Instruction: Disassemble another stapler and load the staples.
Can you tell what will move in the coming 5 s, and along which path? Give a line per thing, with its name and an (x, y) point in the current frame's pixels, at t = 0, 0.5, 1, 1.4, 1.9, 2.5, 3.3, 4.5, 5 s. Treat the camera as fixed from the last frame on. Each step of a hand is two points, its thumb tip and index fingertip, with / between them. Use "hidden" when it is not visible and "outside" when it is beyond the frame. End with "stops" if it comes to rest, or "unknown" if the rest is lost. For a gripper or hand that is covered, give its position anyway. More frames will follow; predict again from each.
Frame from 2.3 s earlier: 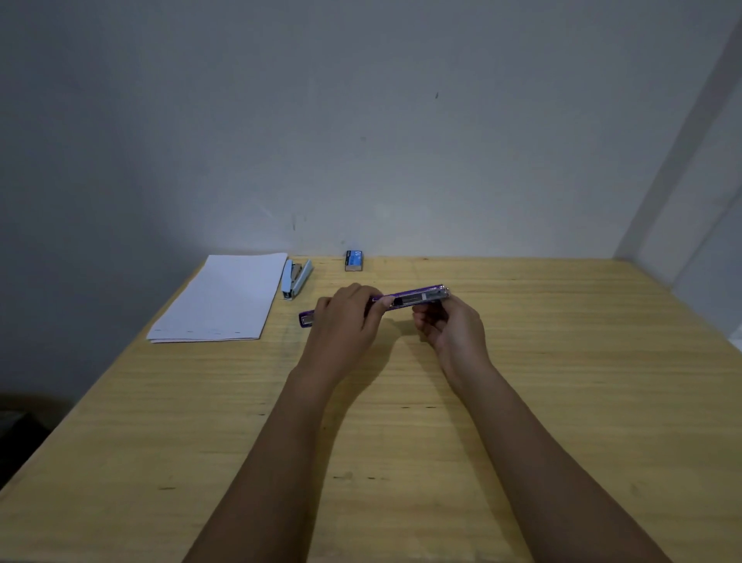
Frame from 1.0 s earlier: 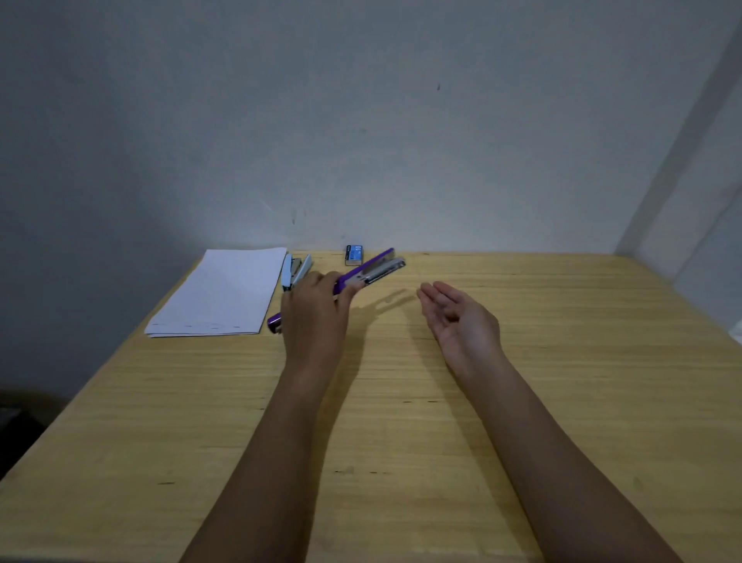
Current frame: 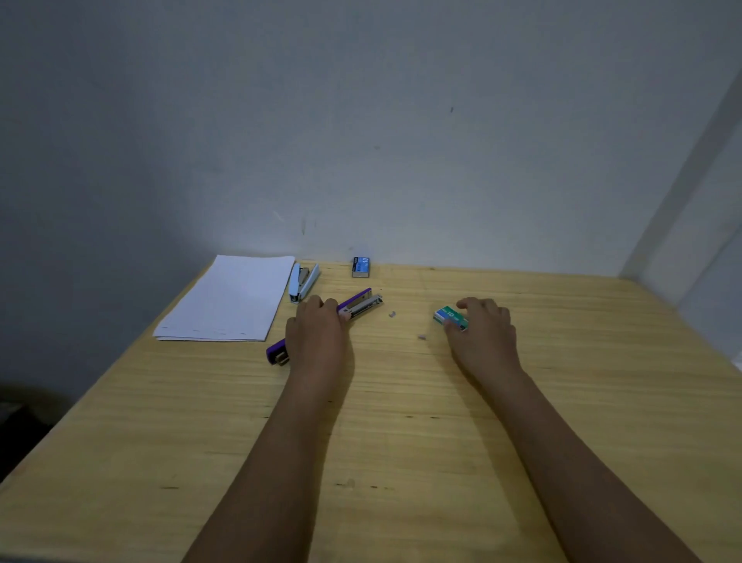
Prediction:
green staple box: (451, 318) (458, 339) (436, 352) (441, 352) (431, 353) (416, 347) (411, 348) (407, 348) (405, 346)
left hand: (341, 305)/(332, 302) (345, 306)/(336, 294) (419, 340)/(416, 332) (414, 334)/(421, 328) (425, 355)/(428, 330) (415, 349)/(419, 324) (412, 349)/(416, 326) (405, 348)/(408, 321) (404, 349)/(408, 324)
right hand: (453, 318)/(459, 302) (453, 344)/(450, 321) (430, 355)/(425, 334) (438, 363)/(438, 339) (444, 362)/(442, 341) (444, 343)/(440, 346) (434, 339)/(434, 346) (434, 338)/(429, 340) (417, 355)/(412, 332)

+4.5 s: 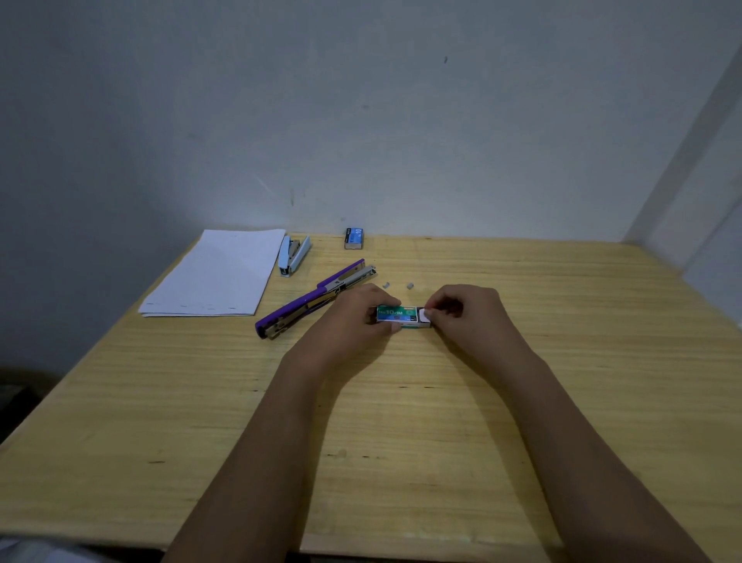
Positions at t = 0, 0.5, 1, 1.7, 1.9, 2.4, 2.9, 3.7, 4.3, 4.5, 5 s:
purple stapler: (317, 298) (317, 298) (319, 296) (346, 281) (357, 282) (402, 303) (405, 306) (387, 304) stops
green staple box: (398, 316) (395, 314) (444, 284) stops
small strip of staples: hidden hidden (446, 312) (439, 314) (424, 287) (422, 260) (437, 268) (435, 270) (416, 277) (405, 291) (406, 293)
left hand: (399, 318)/(402, 291) (397, 320)/(401, 295) (345, 272)/(331, 252) (351, 274)/(349, 262) (366, 272)/(369, 263) (413, 295)/(419, 291) (411, 300)/(417, 295) (383, 292)/(393, 291) (383, 296)/(392, 298) stops
right hand: (428, 308)/(423, 309) (410, 325)/(406, 302) (456, 295)/(457, 284) (438, 309)/(431, 308) (426, 285)/(418, 283) (433, 263)/(424, 257) (444, 270)/(434, 267) (437, 270)/(435, 262) (418, 280)/(415, 274) (408, 292)/(402, 285) (410, 293)/(402, 283)

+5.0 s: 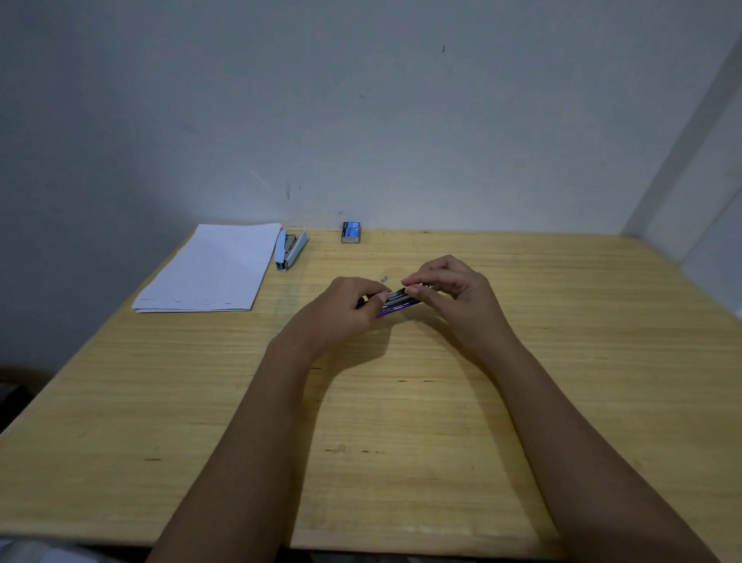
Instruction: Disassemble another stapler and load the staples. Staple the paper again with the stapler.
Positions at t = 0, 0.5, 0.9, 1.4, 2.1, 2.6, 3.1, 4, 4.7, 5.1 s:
purple stapler: (386, 304) (388, 302) (391, 293) (413, 275) (395, 280) (387, 282) (356, 259) (219, 256) (356, 207) (440, 216)
white paper sheets: (212, 268) (212, 268) (212, 268) (212, 268) (212, 268) (212, 268) (212, 268) (196, 284) (282, 237) (341, 264)
left hand: (384, 290)/(396, 295) (384, 290)/(396, 296) (389, 284)/(403, 275) (381, 291)/(375, 264) (393, 288)/(384, 277) (387, 276)/(375, 273) (298, 206)/(305, 226) (184, 297)/(138, 287) (228, 237)/(225, 225) (282, 244)/(285, 242)
right hand: (409, 287)/(401, 277) (412, 286)/(404, 274) (429, 279)/(420, 273) (474, 277)/(471, 270) (420, 271)/(415, 252) (388, 317)/(390, 262) (346, 282)/(358, 261) (221, 283)/(229, 267) (325, 225)/(332, 210) (403, 210)/(407, 205)

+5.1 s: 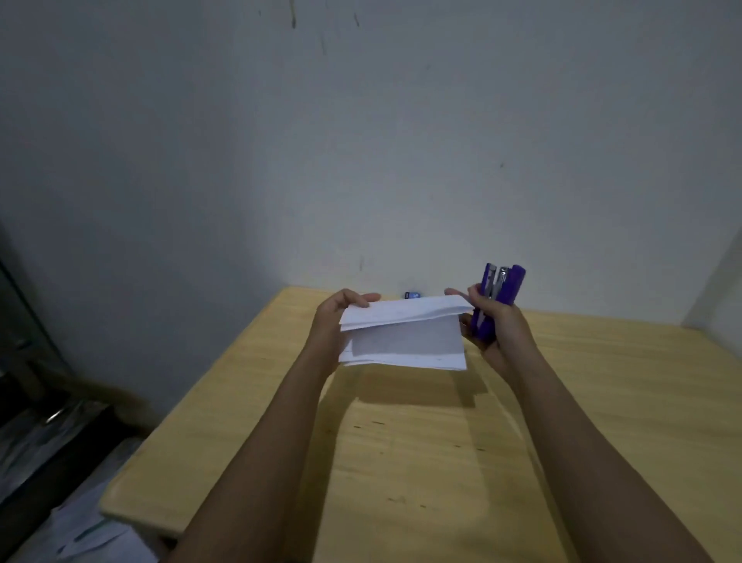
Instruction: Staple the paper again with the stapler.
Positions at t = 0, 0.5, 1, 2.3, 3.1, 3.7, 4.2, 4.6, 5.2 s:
purple stapler: (495, 301) (498, 302) (505, 318) (461, 354) (464, 354) stops
white paper sheets: (406, 332) (417, 320) (425, 314) (396, 292) (411, 296) (412, 300) (412, 299) (414, 303) (389, 304)
left hand: (360, 312)/(365, 312) (371, 300)/(379, 303) (404, 334)/(390, 312) (381, 316)/(364, 301) (392, 319)/(375, 302) (392, 321)/(374, 303) (394, 319)/(376, 302) (395, 322)/(379, 305) (357, 314)/(360, 311)
right hand: (463, 293)/(467, 289) (447, 321)/(476, 310) (453, 334)/(472, 325) (455, 315)/(437, 337) (462, 316)/(439, 333) (462, 318)/(452, 334) (460, 316)/(455, 332) (460, 318)/(459, 336) (469, 316)/(445, 333)

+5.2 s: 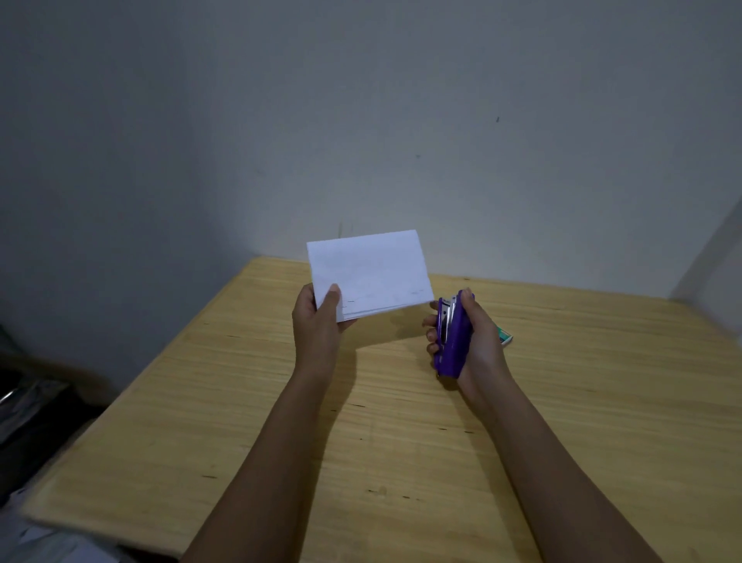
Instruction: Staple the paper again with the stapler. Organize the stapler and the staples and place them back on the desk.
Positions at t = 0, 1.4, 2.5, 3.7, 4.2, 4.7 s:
purple stapler: (453, 334) (355, 290) stops
green staple box: (502, 337) (502, 337) (502, 337) (481, 317) (420, 281) (409, 274)
white paper sheets: (370, 274) (278, 281) stops
left hand: (334, 286)/(337, 283) (275, 298)/(256, 280) (291, 299)/(261, 289) (401, 323)/(393, 300) stops
right hand: (458, 288)/(431, 307) (351, 283)/(363, 288) (338, 291)/(361, 278) (477, 326)/(479, 304) (412, 285)/(422, 271) (405, 279)/(411, 264)

